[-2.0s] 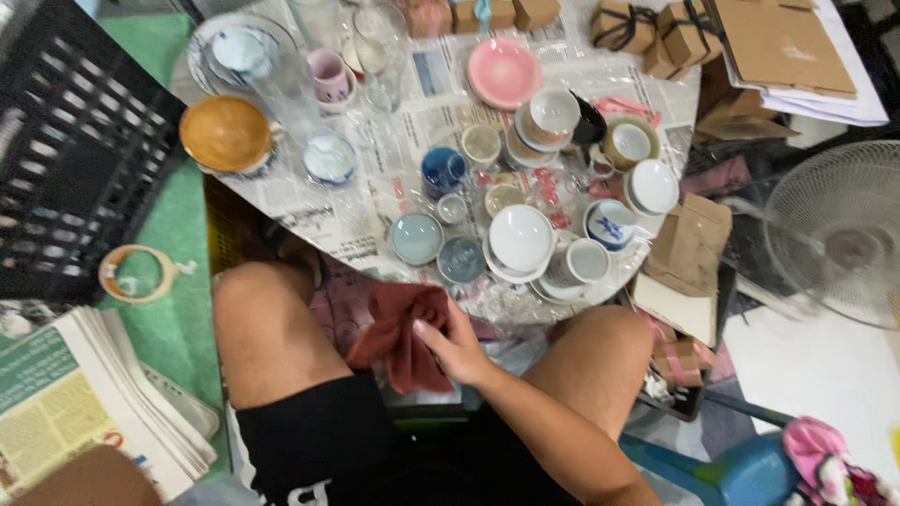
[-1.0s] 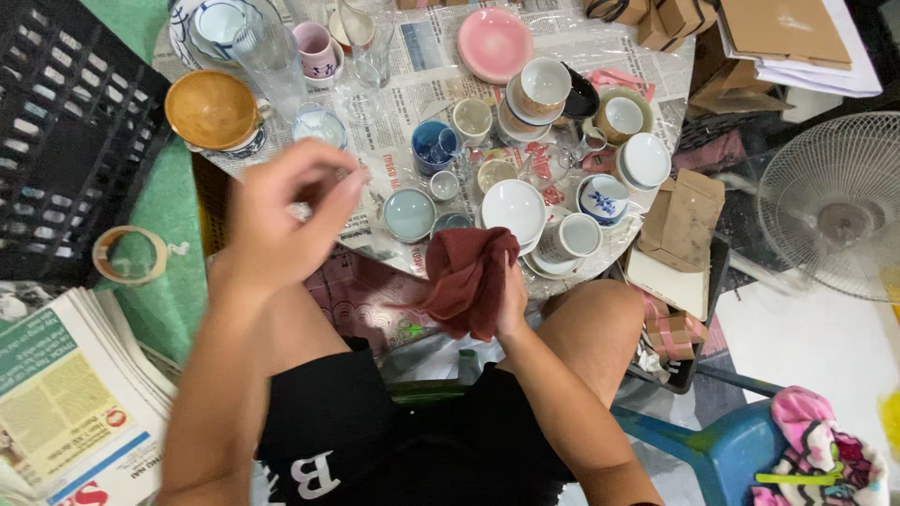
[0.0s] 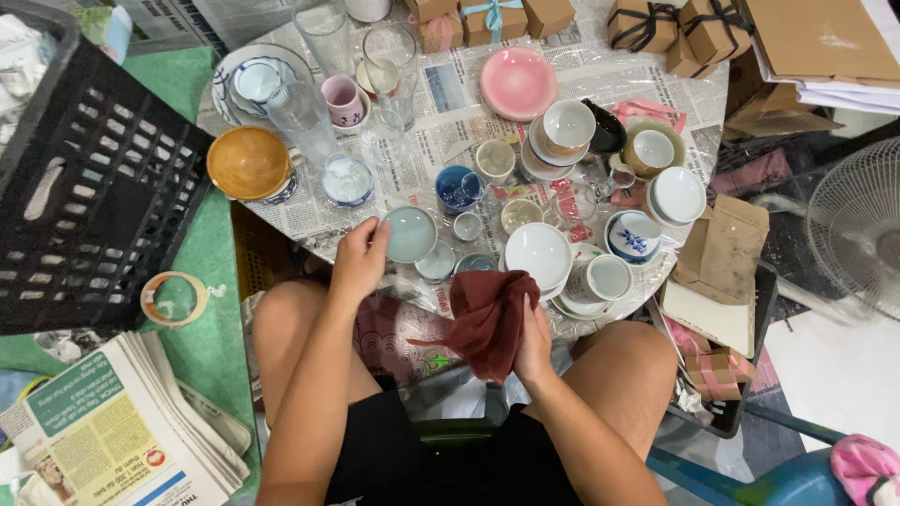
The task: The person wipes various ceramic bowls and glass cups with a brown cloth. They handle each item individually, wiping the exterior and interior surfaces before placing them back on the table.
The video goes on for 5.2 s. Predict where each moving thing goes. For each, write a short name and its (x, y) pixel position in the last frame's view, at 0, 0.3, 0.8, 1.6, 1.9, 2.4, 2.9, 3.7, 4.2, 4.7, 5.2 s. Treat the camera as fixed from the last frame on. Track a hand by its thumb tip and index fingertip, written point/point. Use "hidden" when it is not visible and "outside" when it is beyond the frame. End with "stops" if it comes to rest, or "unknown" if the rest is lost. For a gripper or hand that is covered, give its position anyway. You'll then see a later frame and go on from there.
reddish-brown cloth: (489, 320) (492, 294) (432, 309) (430, 321) (440, 331) (449, 332) (464, 342) (502, 335) (522, 320) (448, 313) (450, 323)
small pale blue-green ceramic bowl: (408, 235) (411, 271) (410, 286) (409, 314) (416, 305) (423, 316) (435, 321) (428, 304) (431, 306) (428, 322) (431, 325)
left hand: (390, 228)/(387, 240) (386, 249)/(398, 244) (400, 292)/(443, 280) (387, 291)/(445, 274) (393, 320)/(446, 285) (422, 348)/(443, 291) (428, 366)/(450, 300) (388, 298)/(454, 280) (394, 298)/(447, 282) (415, 322)/(452, 282) (423, 351)/(447, 281)
right hand: (530, 298)/(510, 284) (540, 292)/(527, 268) (435, 358)/(432, 297) (433, 358)/(421, 306) (436, 356)/(426, 334) (447, 353)/(435, 321) (450, 372)/(447, 352) (541, 322)/(538, 285) (553, 293)/(529, 265) (438, 361)/(463, 283) (438, 359)/(438, 322)

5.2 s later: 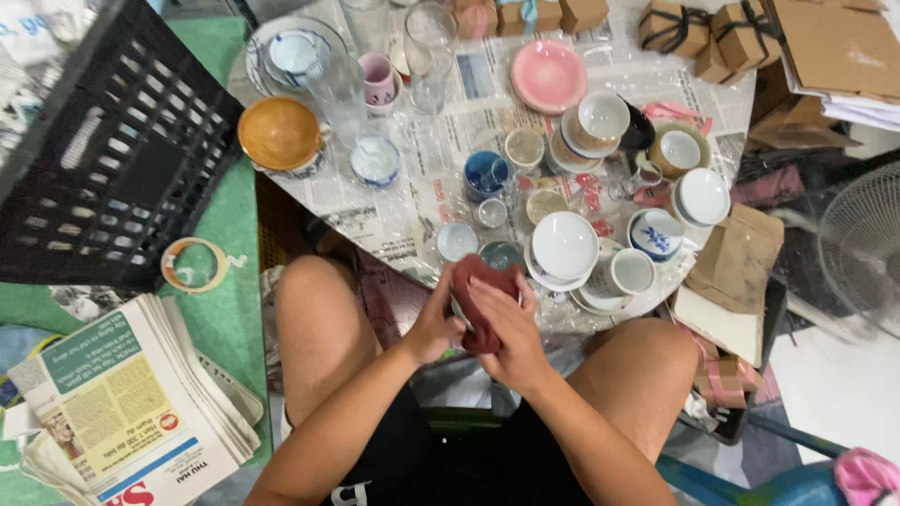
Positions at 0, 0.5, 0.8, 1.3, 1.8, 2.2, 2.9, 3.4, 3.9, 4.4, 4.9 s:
reddish-brown cloth: (478, 298) (487, 322) (476, 318) (470, 343) (506, 325) (520, 315) (489, 306) (460, 341) (450, 365) (431, 365) (417, 366)
small pale blue-green ceramic bowl: (459, 300) (464, 302) (457, 296) (447, 317) (442, 302) (466, 334) (437, 318) (397, 324) (408, 297) (475, 307) (414, 286)
left hand: (453, 322)/(475, 260) (446, 334)/(488, 277) (454, 337)/(479, 280) (438, 358)/(472, 295) (403, 298)/(449, 274) (458, 335)/(491, 319) (431, 311)/(461, 304) (389, 315)/(427, 321) (394, 275)/(433, 271) (453, 300)/(487, 295) (391, 274)/(404, 264)
right hand: (463, 333)/(467, 296) (470, 333)/(483, 331) (469, 338)/(469, 312) (465, 350)/(461, 342) (540, 303)/(522, 289) (539, 299)/(527, 279) (476, 345)/(484, 295) (504, 353)/(509, 330) (443, 374)/(420, 358) (484, 386)/(460, 349) (423, 364)/(426, 364)

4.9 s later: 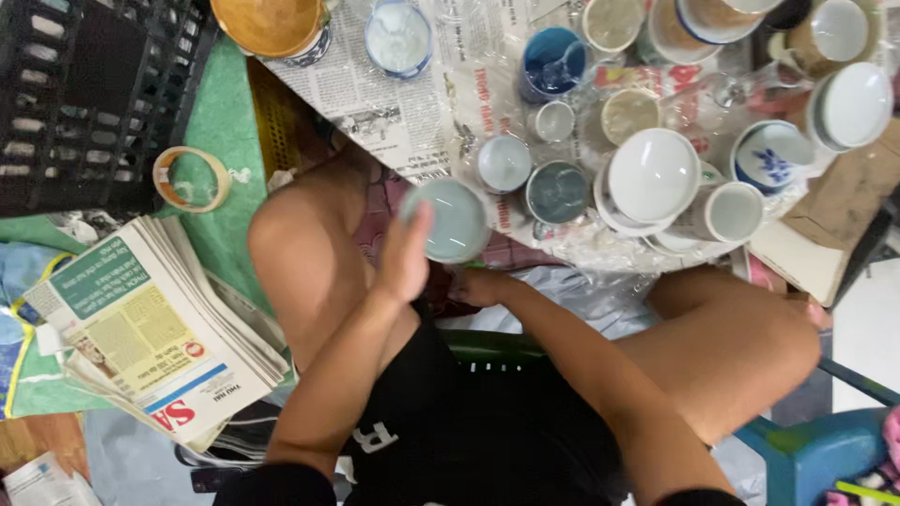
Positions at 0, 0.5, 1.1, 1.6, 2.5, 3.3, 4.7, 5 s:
reddish-brown cloth: (440, 292) (440, 305) (440, 321) (565, 272) (543, 299) (531, 298) (632, 327) (540, 313)
small pale blue-green ceramic bowl: (449, 221) (474, 229) (464, 243) (467, 250) (512, 280) (510, 275) (507, 274) (513, 283)
left hand: (420, 205)/(435, 190) (462, 213)/(472, 216) (437, 225)/(462, 221) (439, 231)/(468, 228) (523, 275)/(521, 263) (510, 272)/(502, 269) (472, 247)/(503, 257) (516, 291)/(515, 285)
right hand: (447, 292)/(450, 290) (477, 243)/(468, 224) (444, 315)/(442, 298) (623, 286)/(607, 236) (535, 298)/(554, 258) (525, 290)/(536, 262) (561, 335)/(576, 261) (546, 324)/(567, 255)

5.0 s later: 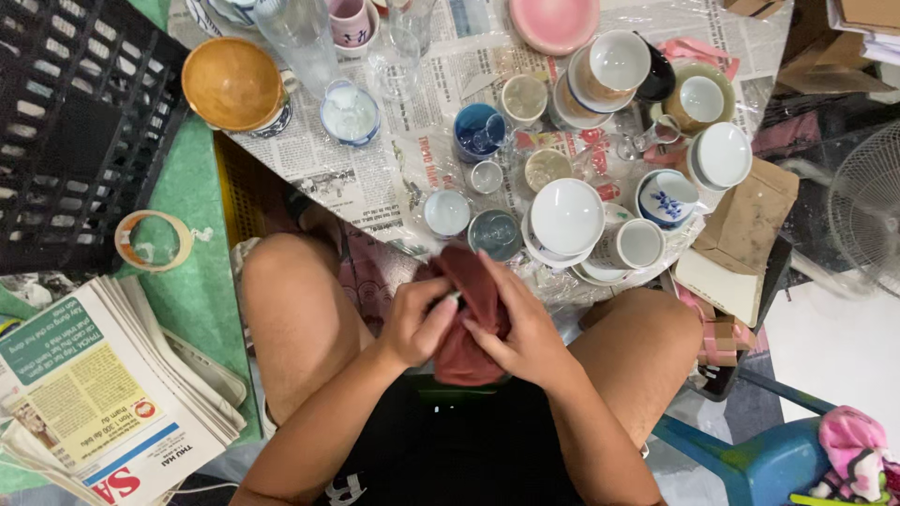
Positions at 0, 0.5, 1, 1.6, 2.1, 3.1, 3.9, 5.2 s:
reddish-brown cloth: (468, 316) (479, 343) (469, 326) (489, 302) (450, 326) (517, 328) (438, 303) (470, 260)
small pale blue-green ceramic bowl: (451, 299) (454, 319) (465, 283) (438, 317) (418, 296) (472, 320) hidden hidden
left hand: (452, 304)/(455, 302) (456, 313)/(464, 298) (447, 281)/(457, 272) (429, 288)/(462, 288) (410, 275)/(440, 279) (468, 315)/(480, 308) (442, 300)/(451, 290) (450, 285)/(448, 269)
right hand: (476, 327)/(484, 265) (491, 322)/(494, 305) (488, 306)/(493, 270) (483, 300)/(490, 252) (463, 314)/(468, 282) (533, 347)/(510, 332) (503, 280)/(502, 276) (482, 292)/(487, 271)

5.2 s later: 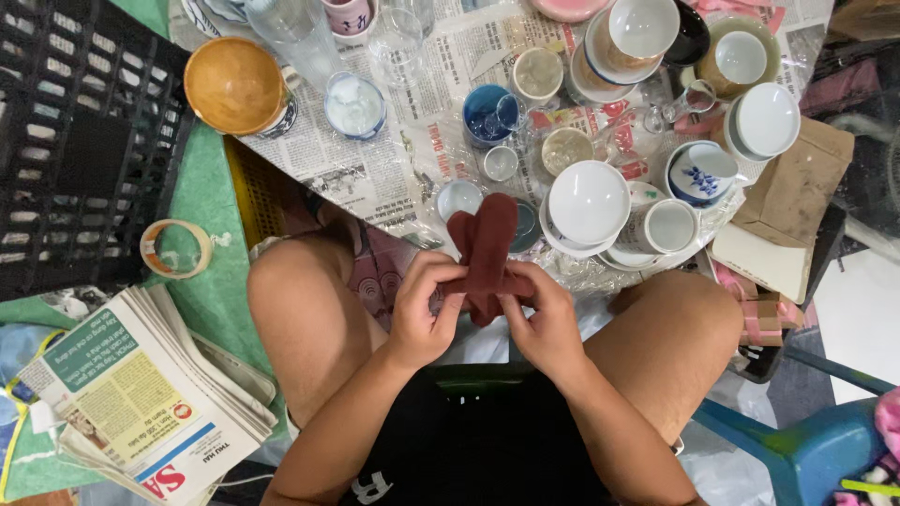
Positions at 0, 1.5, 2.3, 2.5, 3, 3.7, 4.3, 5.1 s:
reddish-brown cloth: (484, 260) (458, 279) (467, 297) (463, 276) (486, 281) (470, 308) (475, 324) (479, 277)
left hand: (464, 287)/(461, 271) (458, 293)/(427, 292) (446, 285)/(449, 280) (447, 281)/(437, 254) (480, 299)/(470, 278) (459, 296)/(442, 284) (468, 309)/(455, 300) (465, 284)/(462, 266)
right hand: (498, 292)/(502, 270) (505, 304)/(489, 272) (500, 296)/(498, 279) (497, 291)/(494, 268) (512, 293)/(514, 276) (496, 297)/(500, 300) (478, 321)/(507, 317) (504, 287)/(503, 271)

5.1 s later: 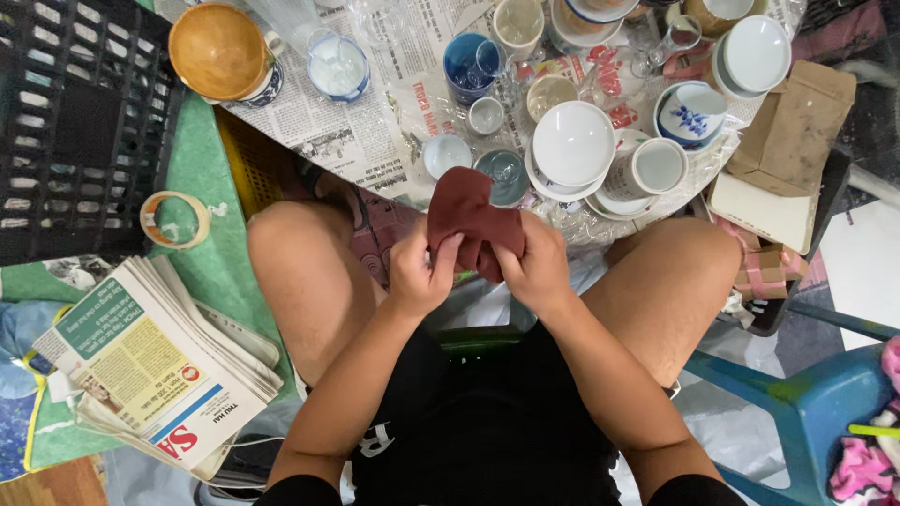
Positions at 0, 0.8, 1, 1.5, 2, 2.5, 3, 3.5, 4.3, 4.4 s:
reddish-brown cloth: (470, 225) (468, 250) (459, 233) (466, 220) (472, 208) (469, 224) (487, 223) (480, 219) (484, 219) (486, 227)
left hand: (456, 232)/(451, 214) (441, 236)/(455, 213) (435, 232)/(434, 205) (457, 237)/(448, 227) (460, 212)/(449, 197) (449, 219)/(451, 204) (471, 223)/(460, 209) (459, 245)/(442, 212) (456, 240)/(454, 232) (454, 244)/(456, 235)
right hand: (496, 236)/(494, 219) (489, 243)/(522, 206) (487, 263)/(481, 211) (488, 235)/(493, 213) (496, 223)/(504, 198) (488, 237)/(481, 206) (494, 226)/(499, 209) (482, 243)/(489, 209) (487, 247)/(493, 231) (490, 246)/(497, 229)

